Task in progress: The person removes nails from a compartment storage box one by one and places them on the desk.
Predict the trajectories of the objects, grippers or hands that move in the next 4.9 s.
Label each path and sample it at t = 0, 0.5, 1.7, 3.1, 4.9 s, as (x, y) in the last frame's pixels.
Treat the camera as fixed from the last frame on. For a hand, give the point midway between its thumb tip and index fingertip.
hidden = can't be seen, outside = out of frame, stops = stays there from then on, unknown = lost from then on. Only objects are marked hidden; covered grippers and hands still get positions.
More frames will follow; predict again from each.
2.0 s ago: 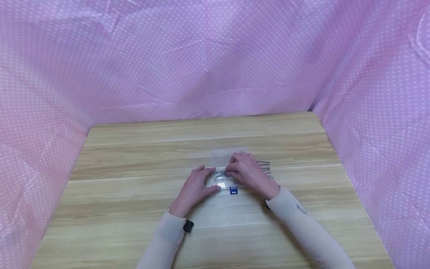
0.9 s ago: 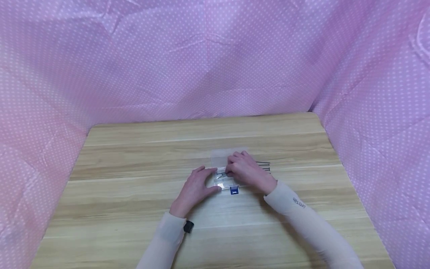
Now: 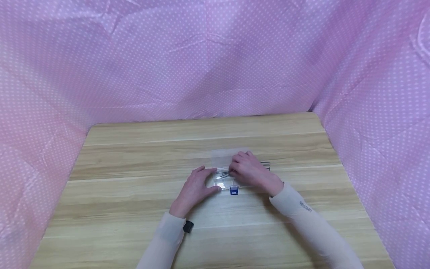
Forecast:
dark metal nail: (229, 173) (235, 170) (253, 171) (268, 179) (267, 188)
right hand: (229, 174) (236, 172) (253, 173) (272, 183) (272, 190)

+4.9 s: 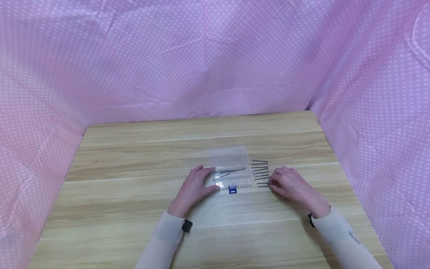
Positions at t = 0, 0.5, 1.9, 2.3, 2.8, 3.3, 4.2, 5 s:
right hand: (270, 188) (269, 184) (241, 170) (233, 172) (226, 174) stops

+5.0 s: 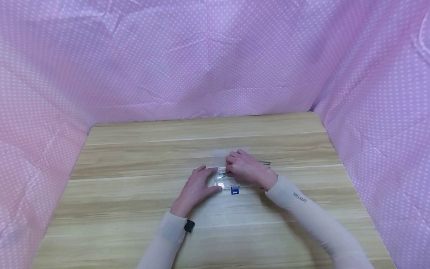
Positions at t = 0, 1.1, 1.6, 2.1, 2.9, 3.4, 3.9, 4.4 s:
dark metal nail: (226, 175) (232, 172) (237, 170) (242, 170) (254, 171) (259, 172) (265, 177) (268, 180)
right hand: (226, 175) (234, 172) (238, 172) (243, 171) (255, 172) (263, 174) (268, 178) (271, 182)

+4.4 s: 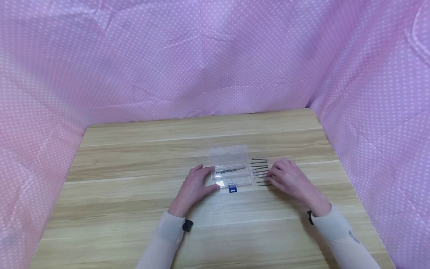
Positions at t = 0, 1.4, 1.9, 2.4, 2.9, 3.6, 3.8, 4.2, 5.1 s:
dark metal nail: (265, 178) (265, 188) stops
right hand: (268, 180) (271, 189) (271, 189) (270, 188) (264, 182) (248, 176) (241, 175) (231, 174) (222, 174)

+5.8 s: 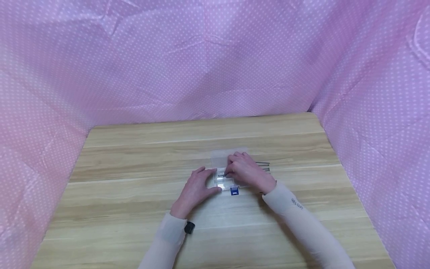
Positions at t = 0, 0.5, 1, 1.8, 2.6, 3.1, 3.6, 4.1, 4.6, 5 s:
dark metal nail: hidden (226, 174) (226, 174) (228, 174) (229, 173) (231, 171) (235, 169) (242, 168) (252, 166) (258, 164)
right hand: (225, 178) (225, 177) (225, 177) (226, 177) (226, 176) (228, 174) (231, 172) (238, 171) (248, 169) (255, 167)

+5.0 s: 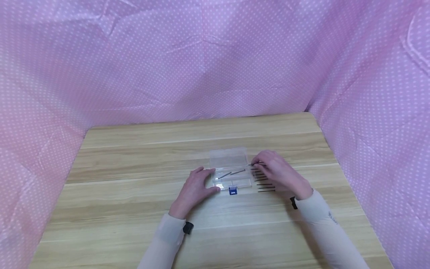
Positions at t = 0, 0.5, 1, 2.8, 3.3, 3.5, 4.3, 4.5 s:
right hand: (254, 166) (257, 162) (257, 159) (256, 159) (256, 157) (255, 157) (244, 166) (239, 168)

